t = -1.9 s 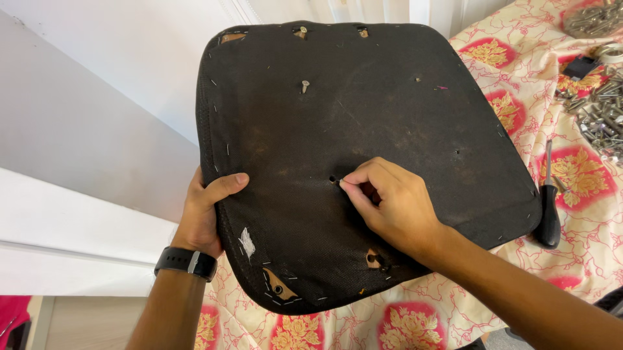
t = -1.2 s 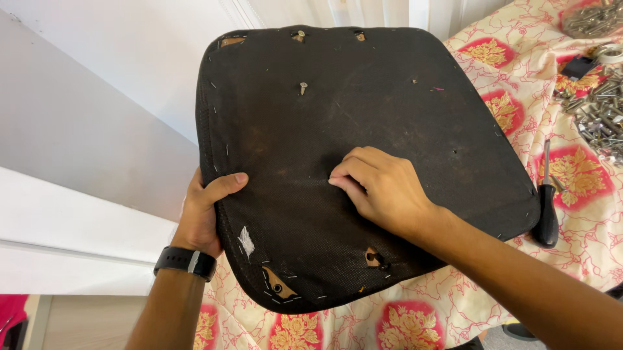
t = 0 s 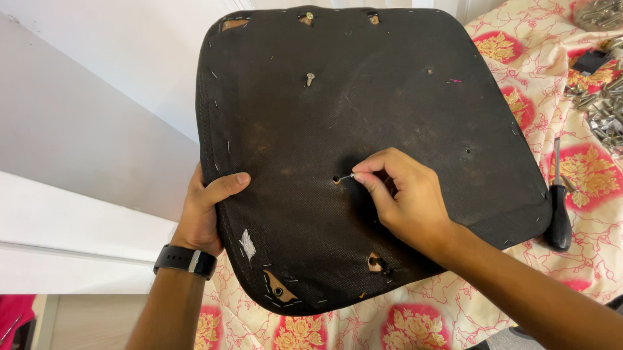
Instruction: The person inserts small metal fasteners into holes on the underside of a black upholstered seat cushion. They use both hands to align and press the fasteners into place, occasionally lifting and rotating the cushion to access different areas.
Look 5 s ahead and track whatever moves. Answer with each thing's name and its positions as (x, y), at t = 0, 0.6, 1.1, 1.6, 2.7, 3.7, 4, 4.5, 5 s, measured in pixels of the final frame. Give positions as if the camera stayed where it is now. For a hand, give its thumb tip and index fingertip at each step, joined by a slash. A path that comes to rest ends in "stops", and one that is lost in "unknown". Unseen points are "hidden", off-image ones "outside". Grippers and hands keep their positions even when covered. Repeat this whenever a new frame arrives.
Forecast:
black upholstered seat cushion: (360, 156) (359, 162) (356, 166) (353, 170) (350, 159) hidden hidden hidden hidden
small silver screw: (347, 176) (337, 184) (333, 186) (330, 188) (321, 172) (323, 149) (325, 148) (334, 159) (334, 164)
left hand: (244, 178)/(241, 144) (246, 182)/(242, 150) (242, 185)/(235, 152) (243, 187)/(237, 157) (224, 181)/(233, 162) unknown
right hand: (360, 175)/(361, 170) (344, 185)/(349, 182) (340, 190)/(348, 187) (339, 190)/(348, 189) (329, 169)/(339, 167) (332, 147)/(335, 143) (328, 145)/(330, 142) (341, 157)/(342, 155) (337, 155)/(335, 159)

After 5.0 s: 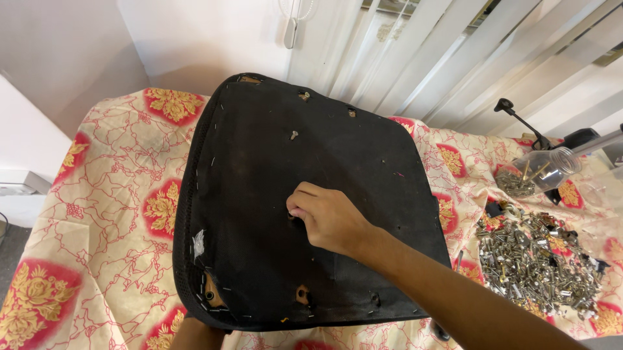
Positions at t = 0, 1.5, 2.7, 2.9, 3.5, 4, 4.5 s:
small silver screw: (291, 215) (291, 212) (277, 214) (277, 215) (271, 213) stops
right hand: (297, 210)/(294, 213) (294, 204)/(293, 207) (278, 208)/(280, 210) (277, 209)/(279, 212) (279, 208)/(275, 210) (273, 212)/(272, 215) (269, 210)/(276, 207)

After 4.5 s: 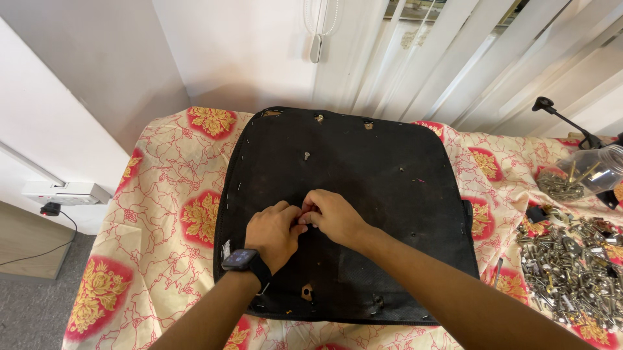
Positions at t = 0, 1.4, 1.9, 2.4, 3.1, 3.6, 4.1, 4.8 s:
small silver screw: (300, 220) hidden hidden hidden (320, 211) (435, 240) hidden hidden
left hand: (304, 225)/(299, 220) (292, 227)/(296, 226) (293, 226)/(293, 227) (293, 221)/(296, 224) (317, 206)/(322, 203) (375, 238)/(377, 230) (399, 323)/(409, 261) (347, 287)/(358, 274)
right hand: (300, 217)/(306, 215) (311, 212)/(314, 213) (310, 211)/(313, 215) (311, 214)/(314, 215) (317, 221)/(316, 209) (428, 239)/(435, 237) (438, 248)/(439, 251) (447, 273)/(446, 269)

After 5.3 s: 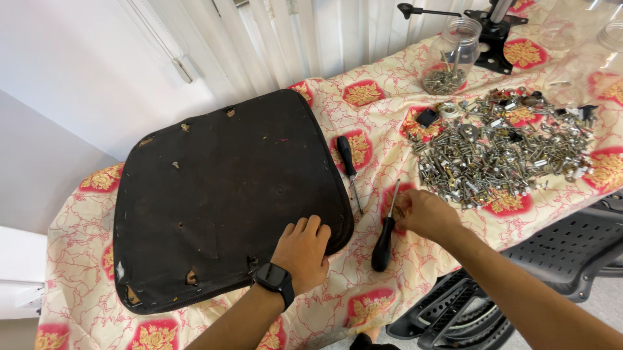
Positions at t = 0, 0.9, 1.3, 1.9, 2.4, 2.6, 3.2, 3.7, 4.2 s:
longer silver screw: (400, 211) (266, 197) (248, 219) (250, 225) (251, 224) (252, 225) (251, 219) (252, 226) (252, 227)
left hand: (323, 259)/(324, 240) (227, 236)/(216, 217) (251, 251)/(232, 217) (253, 255)/(233, 221) stops
right hand: (399, 223)/(409, 210) (270, 194)/(264, 190) (251, 216)/(249, 209) (251, 225)/(251, 221) (251, 223)/(252, 219) (251, 222)/(254, 219) (254, 218)/(252, 210) (253, 226)/(252, 220) (252, 225)/(253, 222)

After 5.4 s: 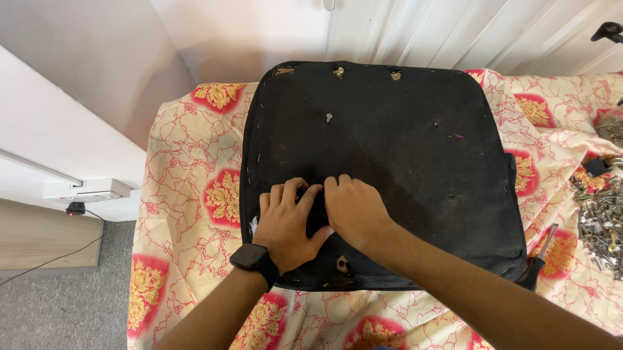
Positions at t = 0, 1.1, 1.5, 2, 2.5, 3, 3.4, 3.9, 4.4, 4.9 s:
right hand: (330, 207)/(335, 193) (332, 212)/(332, 189) (329, 208)/(337, 193) (331, 216)/(330, 190) (324, 197)/(332, 189) (320, 193)/(330, 189) (324, 197)/(330, 189) (322, 188)/(337, 194) (327, 196)/(334, 190) (324, 200)/(327, 187)

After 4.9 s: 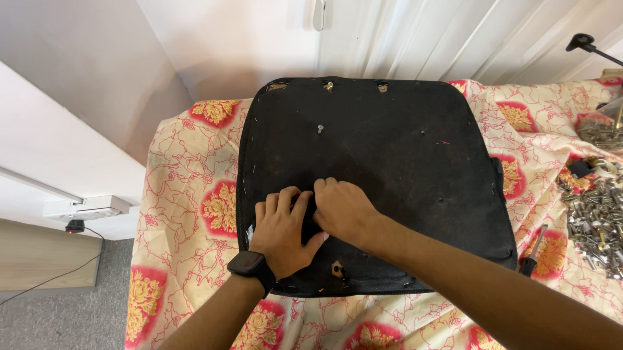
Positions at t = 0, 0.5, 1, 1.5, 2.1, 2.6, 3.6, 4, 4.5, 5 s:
longer silver screw: hidden hidden hidden hidden (325, 199) (324, 202) hidden hidden hidden (279, 216)
left hand: (324, 237)/(308, 192) (324, 238)/(310, 194) (324, 240)/(310, 196) (323, 238)/(309, 194) (324, 235)/(309, 191) (325, 236)/(312, 192) (321, 201)/(319, 197) (315, 191)/(303, 193) (298, 186)/(284, 199) (372, 170)/(363, 154)
right hand: (321, 211)/(324, 198) (319, 204)/(323, 198) (317, 201)/(321, 200) (325, 208)/(325, 203) (328, 203)/(327, 197) (325, 208)/(325, 199) (366, 201)/(365, 189) (375, 215)/(391, 205) (380, 217)/(387, 204) (404, 174)/(411, 148)

